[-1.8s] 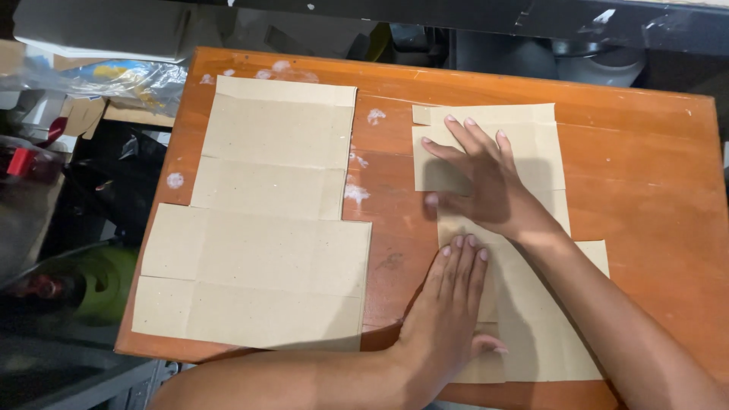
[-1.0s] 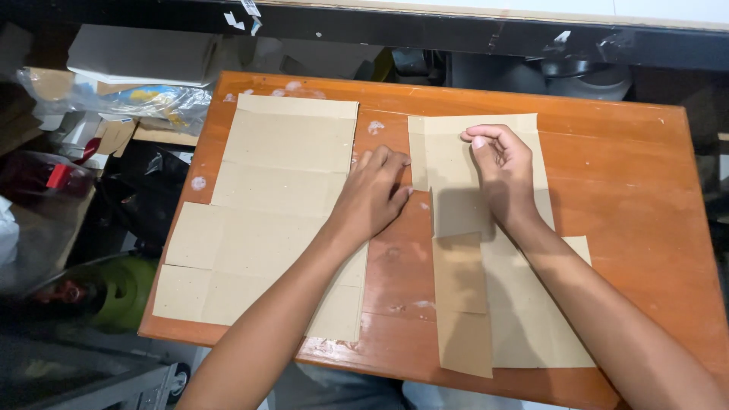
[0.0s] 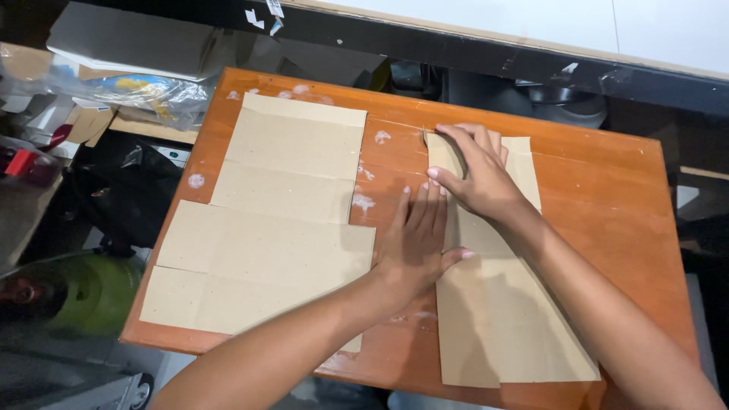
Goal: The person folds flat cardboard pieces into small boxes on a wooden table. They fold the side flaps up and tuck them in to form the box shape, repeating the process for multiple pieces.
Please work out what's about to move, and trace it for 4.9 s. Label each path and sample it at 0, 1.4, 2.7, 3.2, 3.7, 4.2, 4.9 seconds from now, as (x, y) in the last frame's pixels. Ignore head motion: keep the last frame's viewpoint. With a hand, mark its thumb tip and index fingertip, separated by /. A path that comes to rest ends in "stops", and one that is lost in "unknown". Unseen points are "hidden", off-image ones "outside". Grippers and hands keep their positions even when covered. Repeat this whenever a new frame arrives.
left hand: (473, 255)/(444, 196) (480, 282)/(451, 210) (483, 279)/(453, 213) (476, 287)/(452, 209) (470, 237)/(452, 179) (467, 236)/(450, 177) (464, 235)/(450, 177)
right hand: (430, 177)/(436, 129) (421, 166)/(439, 119) (428, 158)/(435, 120) (423, 144)/(428, 102) (430, 151)/(425, 135) (427, 145)/(437, 99) (422, 133)/(440, 101)

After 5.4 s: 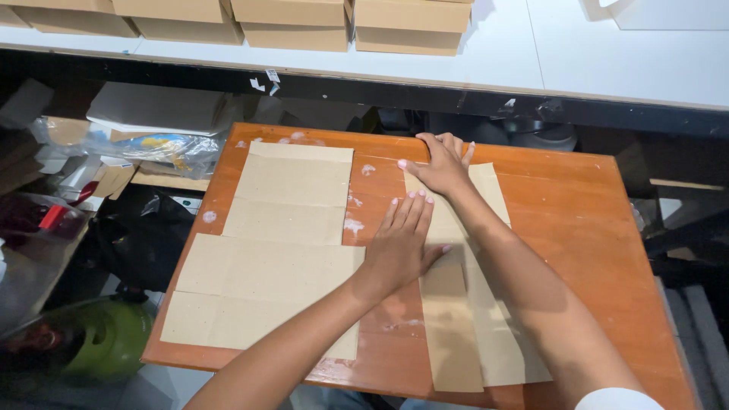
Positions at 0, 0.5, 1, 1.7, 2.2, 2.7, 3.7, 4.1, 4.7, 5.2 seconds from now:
brown cardboard box blank: (467, 262) (466, 263) (470, 265) (474, 273) (472, 281) stops
left hand: (449, 248)/(429, 202) (449, 247)/(430, 200) (449, 243)/(432, 205) (437, 222)/(421, 186) (432, 229)/(423, 193) (463, 237)/(461, 200) (467, 223)/(463, 192) stops
right hand: (400, 167)/(416, 136) (399, 177)/(415, 136) (421, 142)/(425, 131) (475, 187)/(477, 167) (470, 180)/(462, 178) (467, 185)/(463, 175) (470, 182)/(474, 153) (468, 172)/(478, 153) stops

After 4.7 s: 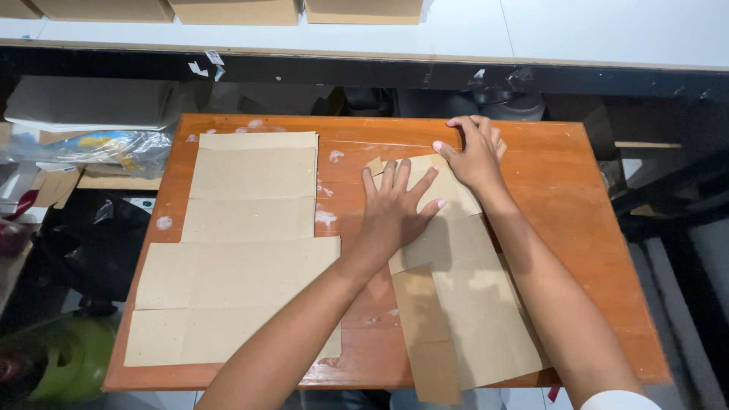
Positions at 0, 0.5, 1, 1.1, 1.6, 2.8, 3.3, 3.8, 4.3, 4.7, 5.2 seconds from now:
left hand: (441, 202)/(434, 173) (441, 202)/(434, 174) (440, 201)/(433, 173) (441, 202)/(434, 174) (443, 208)/(440, 176) (450, 210)/(438, 186) (450, 209)/(440, 185) (456, 225)/(439, 186) (459, 235)/(439, 186) (457, 237)/(439, 187) (461, 225)/(439, 187)
right hand: (438, 149)/(448, 127) (439, 151)/(446, 127) (465, 168)/(466, 146) (465, 170)/(461, 152) (450, 187)/(448, 169) (450, 178)/(460, 150) (458, 213)/(464, 164) (450, 180)/(470, 132) (457, 217)/(481, 159) (450, 176)/(476, 128) (460, 238)/(478, 180)

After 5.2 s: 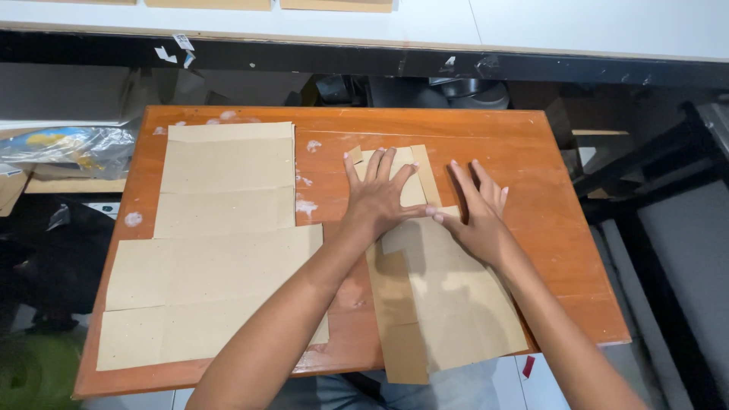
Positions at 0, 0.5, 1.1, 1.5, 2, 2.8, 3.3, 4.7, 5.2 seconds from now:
brown cardboard box blank: (431, 248) (425, 234) (426, 237) (424, 236) (423, 236) (418, 236) (416, 235) (408, 235) (408, 239)
left hand: (438, 207)/(415, 172) (424, 190)/(401, 163) (424, 191)/(401, 163) (424, 190)/(402, 160) (424, 192)/(402, 164) (422, 189)/(403, 163) (421, 189)/(401, 164) (436, 241)/(450, 214) (437, 252)/(451, 212)
right hand: (437, 220)/(452, 164) (445, 226)/(456, 182) (441, 216)/(435, 200) (436, 197)/(445, 185) (440, 229)/(448, 175) (439, 222)/(452, 170) (429, 210)/(444, 153) (450, 261)/(452, 233) (445, 232)/(457, 188)

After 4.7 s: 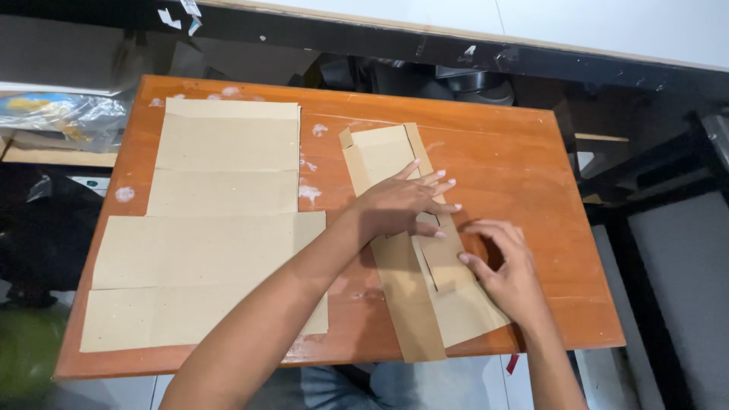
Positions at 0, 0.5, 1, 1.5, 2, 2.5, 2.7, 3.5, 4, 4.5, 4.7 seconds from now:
brown cardboard box blank: (416, 230) (415, 234) (421, 234) (422, 234) (424, 237) (422, 239) (422, 241) (422, 248) (443, 255) (438, 250) (433, 246)
left hand: (444, 237)/(459, 211) (444, 249)/(459, 209) (447, 249)/(462, 211) (451, 251)/(460, 212) (447, 252)/(461, 212) (441, 244)/(462, 212) (442, 245)/(463, 211) (458, 375)/(462, 317) (462, 362)/(455, 306) (466, 359)/(463, 315) (462, 351)/(464, 313)
right hand: (458, 258)/(462, 231) (453, 229)/(468, 184) (467, 254)/(497, 197) (470, 272)/(494, 213) (452, 235)/(476, 180) (495, 322)/(526, 275) (485, 325)/(530, 274) (471, 322)/(511, 291) (464, 356)/(464, 327) (485, 306)/(506, 262) (478, 300)/(497, 252)

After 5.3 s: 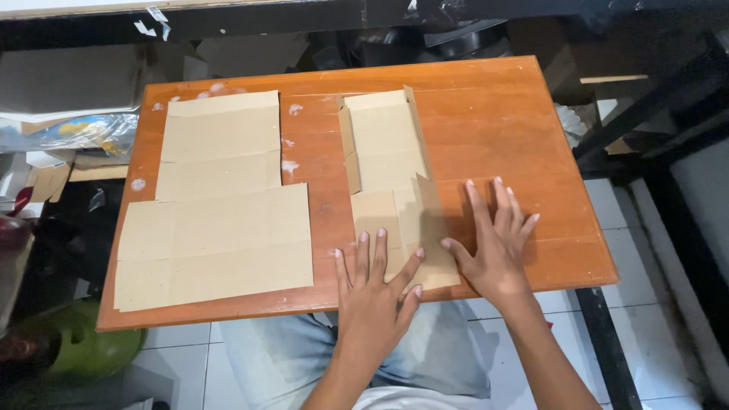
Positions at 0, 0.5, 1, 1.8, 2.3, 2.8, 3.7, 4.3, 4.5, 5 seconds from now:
brown cardboard box blank: (396, 194) (395, 187) (395, 183) (386, 189) (383, 176) (381, 179) (403, 187) (397, 191) (394, 194) (397, 200)
left hand: (419, 287)/(421, 250) (421, 284)/(424, 246) (407, 300)/(412, 231) (368, 305)/(364, 209) (355, 223)/(334, 174) (341, 214)/(317, 162) (366, 194)/(352, 184) (362, 220)/(335, 169) (347, 208)/(336, 172) (343, 190)/(344, 167)
right hand: (443, 241)/(470, 188) (435, 245)/(468, 185) (434, 299)/(445, 193) (441, 243)/(452, 214) (444, 200)/(437, 165) (437, 200)/(419, 139) (422, 190)/(420, 172) (440, 172)/(432, 175) (433, 173)/(422, 168) (444, 184)/(441, 163)

